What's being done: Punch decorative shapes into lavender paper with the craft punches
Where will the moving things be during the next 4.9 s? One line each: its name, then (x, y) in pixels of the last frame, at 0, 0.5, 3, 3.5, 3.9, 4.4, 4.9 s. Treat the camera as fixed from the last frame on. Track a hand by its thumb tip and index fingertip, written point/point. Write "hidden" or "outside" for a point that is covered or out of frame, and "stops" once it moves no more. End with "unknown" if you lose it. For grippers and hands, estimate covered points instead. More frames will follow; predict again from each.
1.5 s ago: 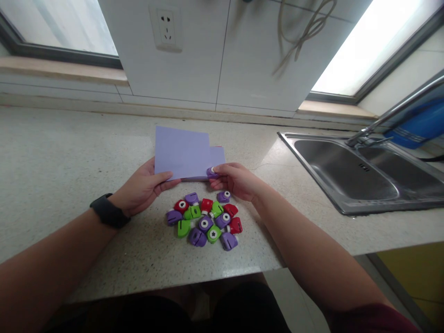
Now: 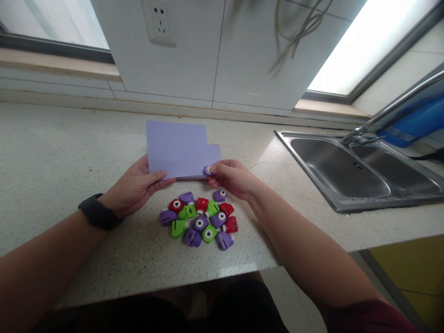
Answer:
lavender paper sheet: (177, 151) (181, 149) (140, 223) (149, 194) (154, 189) (142, 189) (156, 172)
purple craft punch: (208, 171) (207, 172) (194, 180) (192, 180) (193, 180) (188, 180) (204, 160)
right hand: (207, 169)/(209, 173) (204, 173)/(213, 172) (202, 191)/(196, 193) (202, 192)/(192, 190) (203, 193)/(195, 190) (199, 190)/(190, 188) (211, 165)/(207, 157)

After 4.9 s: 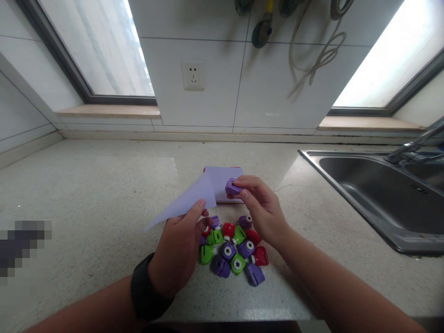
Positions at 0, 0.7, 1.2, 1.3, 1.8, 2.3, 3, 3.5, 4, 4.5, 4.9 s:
lavender paper sheet: (191, 200) (189, 186) (217, 161) (216, 159) (214, 170) (219, 170) (217, 171) (216, 178) (216, 176) (215, 176) (218, 179)
left hand: (216, 215)/(210, 208) (202, 191)/(199, 196) (225, 174)/(217, 177) (226, 175)/(219, 177) (223, 181)/(218, 183) (229, 184)/(224, 179) (228, 184)/(226, 179) (231, 185)/(228, 177) (231, 185)/(229, 181) stops
right hand: (239, 194)/(235, 186) (234, 193)/(236, 184) (238, 192)/(237, 177) (237, 194)/(236, 178) (229, 199)/(231, 183) (231, 196)/(234, 182) (232, 194)/(232, 183) stops

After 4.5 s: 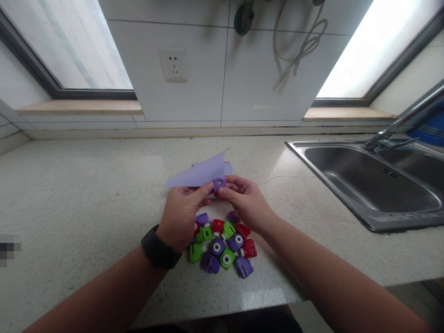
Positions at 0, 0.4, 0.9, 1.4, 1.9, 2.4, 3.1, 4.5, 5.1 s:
lavender paper sheet: (201, 173) (203, 175) (203, 175) (210, 176) (205, 180) (208, 184) (208, 180) (179, 166) (181, 166)
left hand: (216, 182)/(215, 179) (216, 182)/(215, 178) (217, 183)/(216, 178) (222, 185)/(222, 182) (224, 187)/(222, 181) (225, 186)/(228, 188) (225, 184)/(227, 186) (185, 170)/(187, 174) (189, 170)/(192, 175)
right hand: (218, 190)/(217, 180) (220, 189)/(217, 180) (222, 184)/(220, 182) (225, 185)/(225, 186) (225, 186)/(225, 185) (224, 189)/(225, 185) (224, 187)/(223, 184) (223, 183)/(222, 185) (219, 196)/(221, 188)

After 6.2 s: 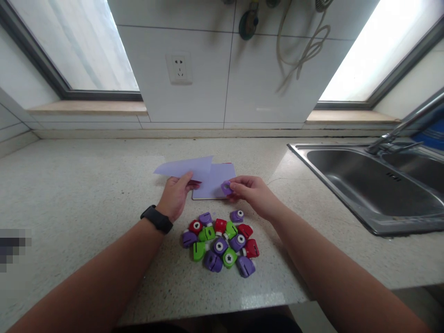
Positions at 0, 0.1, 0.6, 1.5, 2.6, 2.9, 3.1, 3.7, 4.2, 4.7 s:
purple craft punch: (227, 188) (227, 187) (232, 184) (245, 175) (237, 186) (237, 181) (235, 182) (234, 181) (235, 194) (232, 192)
stack of lavender and red paper: (214, 181) (214, 181) (214, 181) (214, 181) (218, 179) (217, 174) (216, 173) (216, 171) (221, 168) (221, 168)
left hand: (195, 172)/(197, 177) (195, 172)/(197, 177) (196, 173)/(198, 179) (196, 174)/(199, 181) (197, 177)/(197, 183) (196, 175)/(198, 180) (196, 174)/(199, 179) (195, 174)/(197, 177) (197, 176)/(201, 186) (199, 177)/(204, 188)
right hand: (227, 185)/(225, 187) (228, 184)/(226, 185) (234, 183)/(233, 180) (246, 175)/(247, 172) (237, 187)/(239, 183) (236, 183)/(238, 179) (235, 184)/(237, 180) (234, 187)/(236, 179) (237, 201)/(235, 193) (234, 200)/(234, 191)

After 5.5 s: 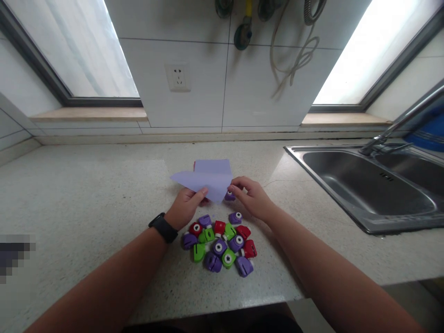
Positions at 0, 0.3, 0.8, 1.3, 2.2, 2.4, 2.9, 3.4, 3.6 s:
lavender paper sheet: (205, 183) (210, 180) (211, 178) (209, 179) (215, 173) (216, 170) (207, 174) (203, 170) (203, 170)
left hand: (210, 190)/(209, 199) (213, 194)/(208, 202) (204, 186)/(206, 193) (205, 187)/(206, 195) (210, 187)/(208, 190) (210, 187)/(208, 188) (217, 198)/(216, 205) (213, 194)/(215, 202) (213, 193)/(215, 202)
right hand: (229, 187)/(228, 189) (230, 184)/(231, 186) (231, 183)/(234, 187) (230, 186)/(233, 190) (233, 184)/(233, 180) (234, 182)/(234, 180) (229, 185)/(231, 183) (234, 190)/(237, 194) (236, 206)/(243, 209)

